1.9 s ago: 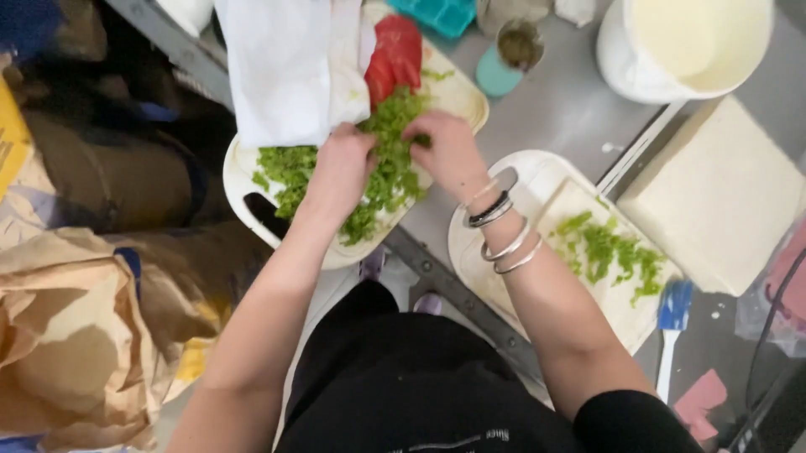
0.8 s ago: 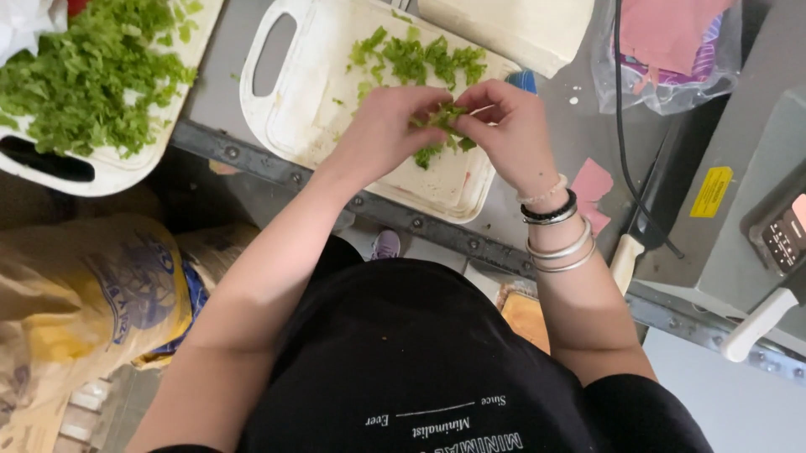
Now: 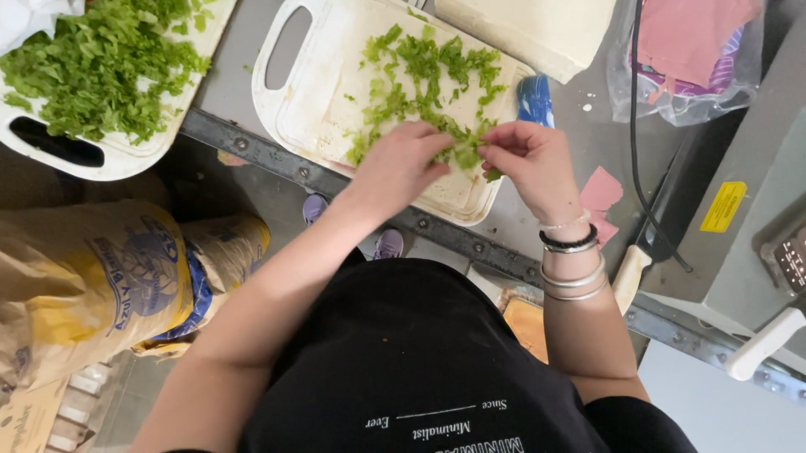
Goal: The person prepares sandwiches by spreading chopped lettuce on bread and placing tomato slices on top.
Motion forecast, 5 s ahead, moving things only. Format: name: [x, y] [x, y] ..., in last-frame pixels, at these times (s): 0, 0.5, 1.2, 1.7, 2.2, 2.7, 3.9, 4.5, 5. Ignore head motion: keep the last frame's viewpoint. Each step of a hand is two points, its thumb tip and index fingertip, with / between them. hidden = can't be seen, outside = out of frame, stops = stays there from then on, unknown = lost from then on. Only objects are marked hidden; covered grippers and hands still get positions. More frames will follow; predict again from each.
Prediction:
handful of chopped lettuce: [463, 146] [437, 136] hidden hidden hidden hidden hidden hidden hidden
handful of chopped lettuce: hidden hidden hidden hidden hidden [220, 9] [365, 16] [382, 65] hidden
left hand: [448, 168]/[455, 146] [442, 195]/[450, 172] [441, 187]/[441, 172] [397, 168]/[407, 156] [379, 151]/[401, 113] [168, 5]/outside [353, 42]/[355, 37] [363, 80]/[371, 74] [341, 136]/[357, 122]
right hand: [480, 152]/[482, 139] [488, 111]/[478, 83] [485, 161]/[488, 144] [485, 112]/[471, 82] [401, 58]/[402, 26] [242, 27]/outside [384, 8]/[379, 1] [398, 69]/[392, 46] [417, 95]/[404, 72]

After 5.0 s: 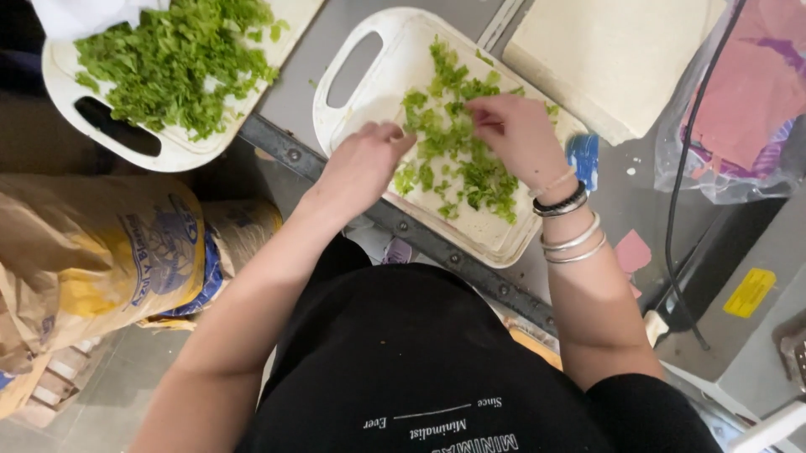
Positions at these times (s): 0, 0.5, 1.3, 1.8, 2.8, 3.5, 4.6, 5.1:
handful of chopped lettuce: hidden hidden [196, 19] outside [467, 188] [485, 179] hidden hidden
left hand: [395, 160]/[412, 149] [421, 166]/[430, 164] [155, 5]/outside outside [440, 157]/[447, 157] [447, 214]/[470, 213] [375, 129]/[392, 109] [418, 147]/[414, 147]
right hand: [476, 133]/[468, 109] [463, 172]/[457, 149] [219, 39]/[217, 19] outside [484, 217]/[490, 205] [511, 169]/[516, 135] [499, 206]/[501, 190] [421, 172]/[428, 153]

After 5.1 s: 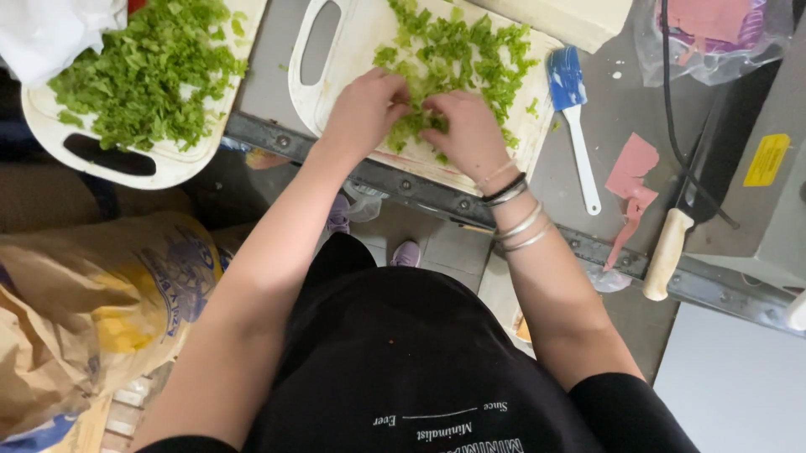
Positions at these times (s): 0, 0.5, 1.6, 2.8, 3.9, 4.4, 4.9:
white paper sheet: [53, 35] [53, 35] [53, 35] [53, 35] [53, 35] [32, 0] outside
left hand: [408, 107]/[404, 108] [364, 102]/[360, 92] [417, 70]/[422, 74] [409, 28]/[408, 37] outside outside [77, 16]/outside
right hand: [417, 130]/[419, 110] [429, 108]/[419, 97] [451, 102]/[448, 90] [517, 51]/[493, 50] outside outside outside

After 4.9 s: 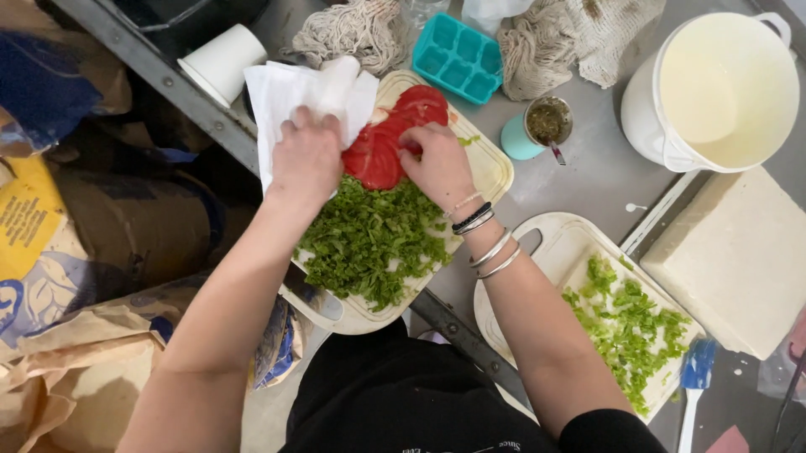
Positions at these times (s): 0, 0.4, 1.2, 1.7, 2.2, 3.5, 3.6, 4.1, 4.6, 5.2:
white paper sheet: [302, 103] [235, 51] [244, 77] stops
left hand: [328, 153]/[324, 135] [275, 53]/[263, 42] [368, 175]/[357, 165] [368, 174]/[360, 163] [343, 167]/[344, 154] [374, 173]/[366, 153] [368, 169]/[363, 149] [373, 175]/[362, 158] [374, 182]/[383, 172] [389, 181]/[375, 165]
right hand: [402, 153]/[399, 144] [394, 152]/[386, 144] [388, 168]/[395, 157] [369, 168]/[381, 155] [352, 170]/[357, 156] [400, 149]/[400, 140] [387, 158]/[401, 145] [382, 169]/[384, 157] [377, 159]/[391, 160] [391, 166]/[394, 156]

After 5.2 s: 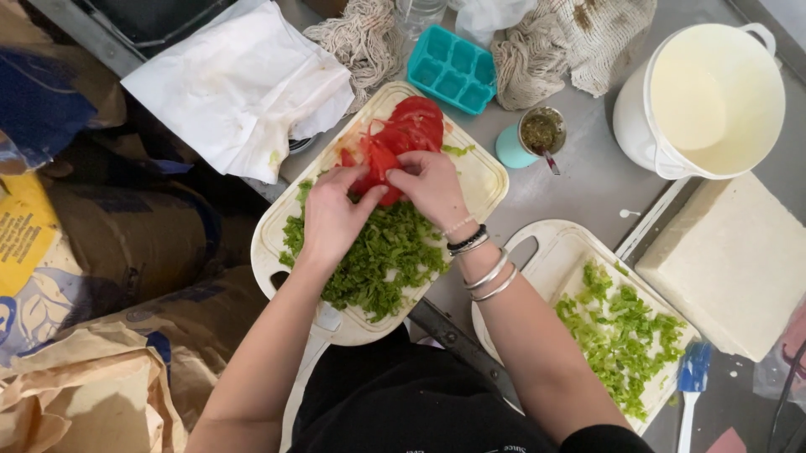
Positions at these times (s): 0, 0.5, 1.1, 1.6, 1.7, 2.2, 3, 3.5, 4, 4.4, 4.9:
bunch of tomato slices: [375, 167] [393, 165] [402, 170] [405, 168] [405, 166] [377, 164] [360, 168] [377, 162] [389, 162] [385, 159] [378, 154]
tomato slice: hidden hidden hidden hidden hidden hidden hidden hidden [426, 190] [440, 206] [570, 258]
left hand: [385, 189]/[370, 173] [395, 183]/[387, 166] [385, 178]/[381, 167] [386, 180]/[381, 170] [391, 177]/[383, 168] [389, 165]/[371, 154] [360, 165]/[361, 154] [398, 185]/[381, 147] [406, 196]/[399, 152] [414, 185]/[400, 142] [399, 179]/[377, 139]
right hand: [387, 174]/[389, 164] [401, 173]/[400, 164] [429, 172]/[431, 162] [431, 170]/[433, 160] [426, 170]/[431, 158] [396, 183]/[382, 169] [368, 221]/[383, 140] [384, 186]/[392, 168] [412, 201]/[414, 188] [432, 204]/[436, 186] [563, 251]/[568, 227]

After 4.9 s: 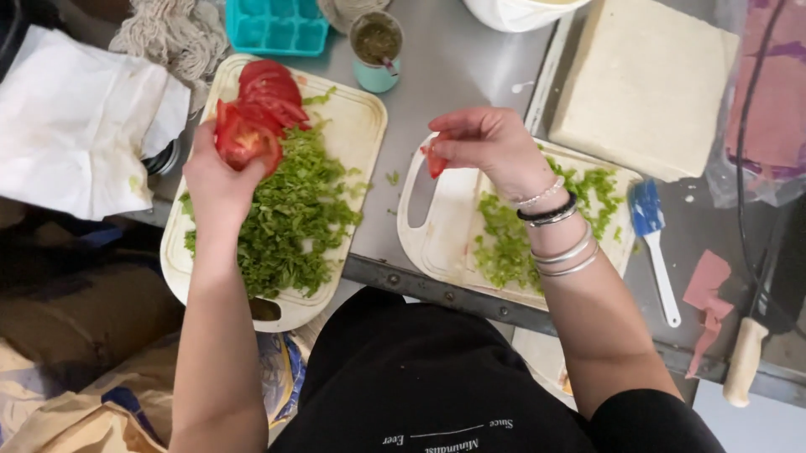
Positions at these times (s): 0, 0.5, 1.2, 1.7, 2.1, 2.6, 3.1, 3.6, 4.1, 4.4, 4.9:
bunch of tomato slices: [247, 138] [247, 144] [247, 144] [247, 144] [247, 144] [247, 144] [247, 144] [254, 126] [250, 152] [240, 147] [265, 134]
tomato slice: [436, 156] [544, 190] [516, 159] [514, 164] stops
small tomato piece: hidden hidden [418, 188] [417, 185] [417, 182] [421, 184] [387, 178] [322, 139] [342, 132] [342, 132] hidden
left hand: [270, 154]/[227, 124] [505, 214]/[515, 173] [495, 171]/[501, 164] [454, 181]/[461, 171] [423, 202]/[402, 183] [419, 194]/[409, 184] [392, 181]/[383, 168] [283, 147]/[249, 130] [249, 154]/[233, 140] [246, 143]/[234, 131] [247, 139]/[239, 125]
right hand: [432, 152]/[429, 127] [555, 184]/[545, 148] [529, 156]/[521, 158] [516, 175]/[502, 165] [522, 183]/[503, 175] [490, 165]/[481, 157] [409, 195]/[409, 181] [333, 145]/[332, 128] [271, 152]/[262, 146] [236, 155]/[253, 131] [299, 137]/[289, 119]

